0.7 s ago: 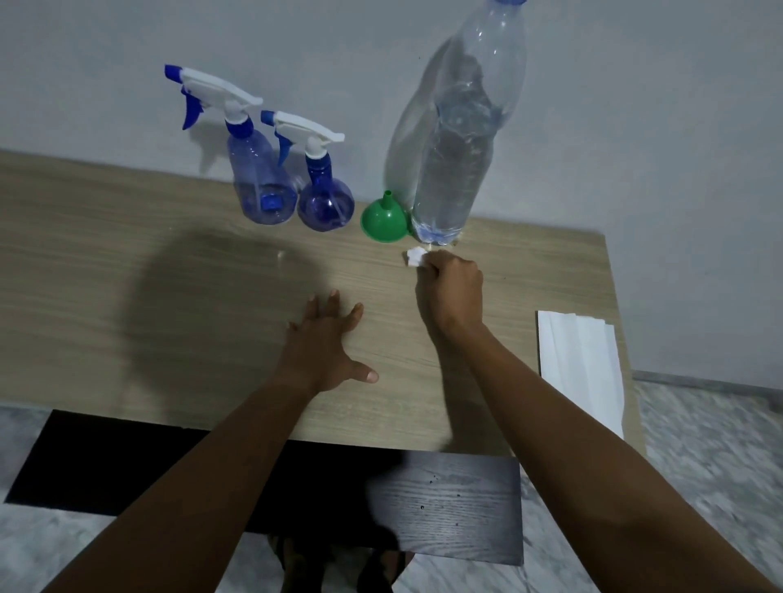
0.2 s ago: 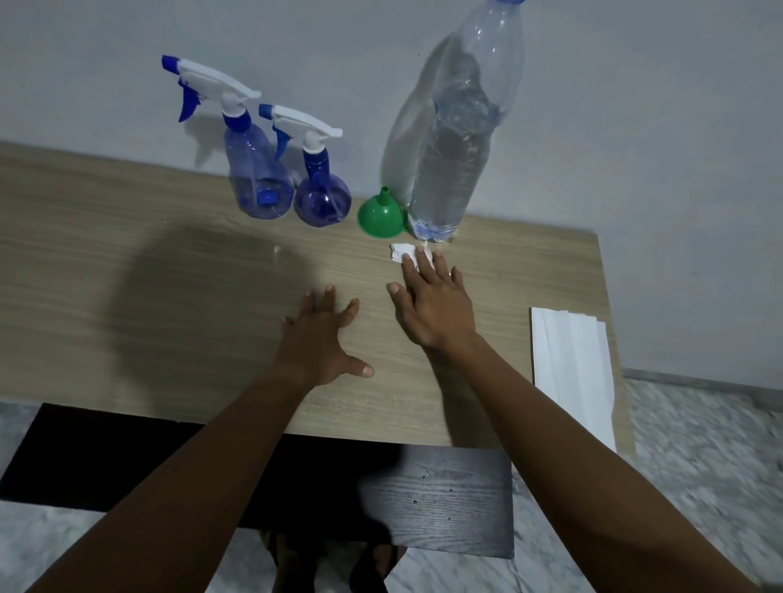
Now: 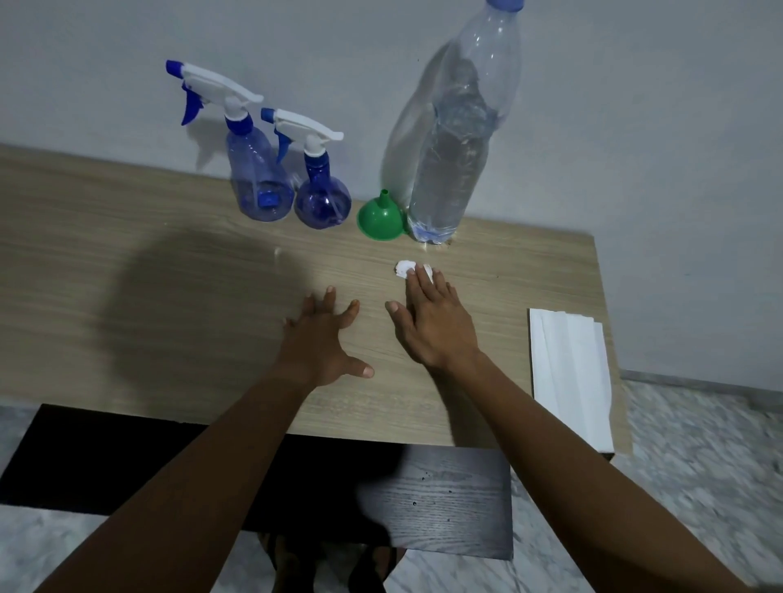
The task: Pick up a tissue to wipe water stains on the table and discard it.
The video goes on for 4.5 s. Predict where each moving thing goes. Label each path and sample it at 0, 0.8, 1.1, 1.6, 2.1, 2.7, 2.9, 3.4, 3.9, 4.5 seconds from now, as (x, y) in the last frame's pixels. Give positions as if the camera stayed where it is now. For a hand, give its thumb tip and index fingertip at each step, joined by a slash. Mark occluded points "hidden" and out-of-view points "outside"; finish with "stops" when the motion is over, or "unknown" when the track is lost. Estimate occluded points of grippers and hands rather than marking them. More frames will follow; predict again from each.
small crumpled white tissue: (411, 269) (415, 342) (377, 392) (253, 266) (178, 231) (136, 260) (94, 248) (206, 321) (322, 344) (597, 352)
left hand: (373, 370)/(356, 296) (366, 381)/(349, 321) (330, 428)/(323, 376) (185, 370)/(167, 327) (177, 362)/(155, 311) (110, 363)/(83, 318) (105, 369)/(83, 319) (188, 382)/(183, 330) (247, 366)/(234, 358) (527, 396)/(521, 349)
right hand: (396, 301)/(414, 270) (402, 388)/(419, 345) (364, 442)/(379, 391) (243, 310)/(266, 267) (171, 259)/(190, 221) (136, 283)/(152, 250) (92, 271)/(111, 236) (211, 343)/(225, 307) (331, 370)/(338, 371) (610, 375)/(601, 360)

